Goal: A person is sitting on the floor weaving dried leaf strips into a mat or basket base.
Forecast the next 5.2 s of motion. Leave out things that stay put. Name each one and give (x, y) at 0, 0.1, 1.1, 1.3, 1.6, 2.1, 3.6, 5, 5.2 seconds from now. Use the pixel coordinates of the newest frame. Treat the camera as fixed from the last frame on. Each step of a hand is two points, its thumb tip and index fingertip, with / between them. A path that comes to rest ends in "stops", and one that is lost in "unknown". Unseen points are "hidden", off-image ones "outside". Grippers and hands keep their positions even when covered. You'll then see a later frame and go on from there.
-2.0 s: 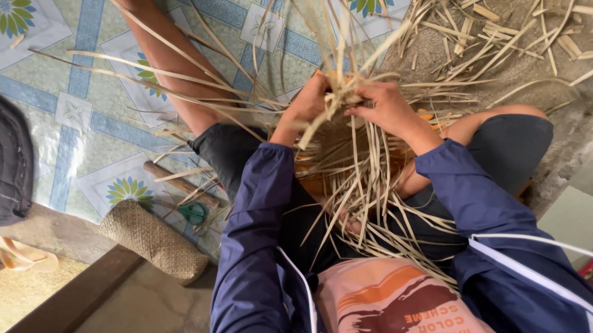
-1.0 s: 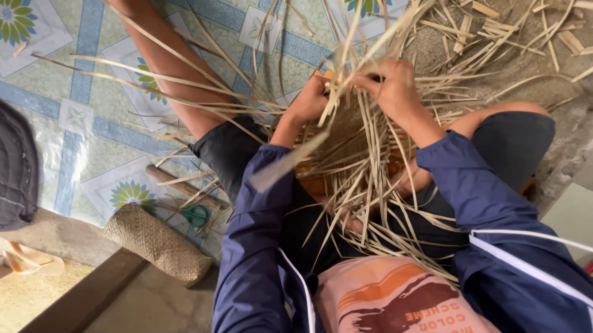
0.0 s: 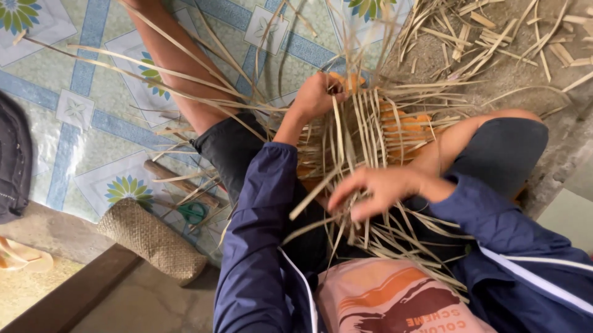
partly woven mat of dried leaf strips: (347, 139) (349, 143) (355, 145) (357, 143) (362, 145) (351, 138) (365, 134) (348, 141) (355, 142)
left hand: (344, 99)/(338, 101) (345, 100)/(335, 102) (371, 119)/(375, 95) (371, 120)/(374, 96) (379, 99)/(390, 93) (371, 79)/(372, 80) (377, 73)/(383, 66) (411, 99)/(399, 100) (383, 111)/(369, 100)
right hand: (356, 210)/(337, 205) (352, 149)/(341, 151) (354, 176)/(350, 163) (412, 111)/(412, 104) (379, 131)/(378, 119) (398, 85)/(398, 77) (373, 212)/(382, 195) (421, 123)/(420, 116) (433, 107)/(430, 106)

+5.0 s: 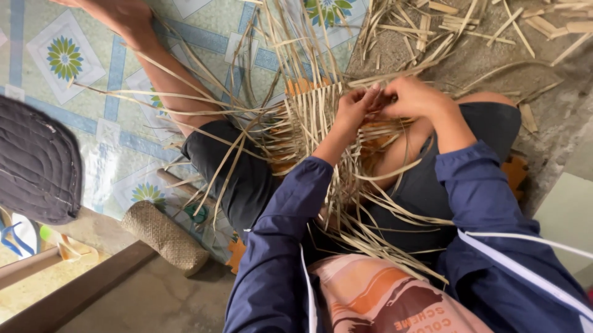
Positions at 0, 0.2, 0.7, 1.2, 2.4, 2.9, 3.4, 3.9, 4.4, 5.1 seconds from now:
partly woven mat of dried leaf strips: (322, 134) (324, 133) (317, 123) (318, 123) (325, 121) (323, 123) (326, 122) (330, 124) (326, 126) (324, 126)
left hand: (374, 90)/(370, 94) (349, 104)/(339, 96) (342, 139)/(316, 127) (337, 151)/(316, 125) (346, 145)/(330, 118) (323, 121)/(322, 124) (341, 133)/(326, 123) (356, 150)/(335, 123) (351, 152)/(332, 125) (349, 150)/(331, 125)
right hand: (385, 111)/(386, 105) (384, 92)/(384, 92) (360, 137)/(363, 127) (358, 143)/(364, 129) (392, 123)/(386, 121) (380, 133)/(380, 124) (378, 129)/(379, 123) (385, 113)/(368, 92) (367, 103)/(373, 98) (383, 106)/(372, 90)

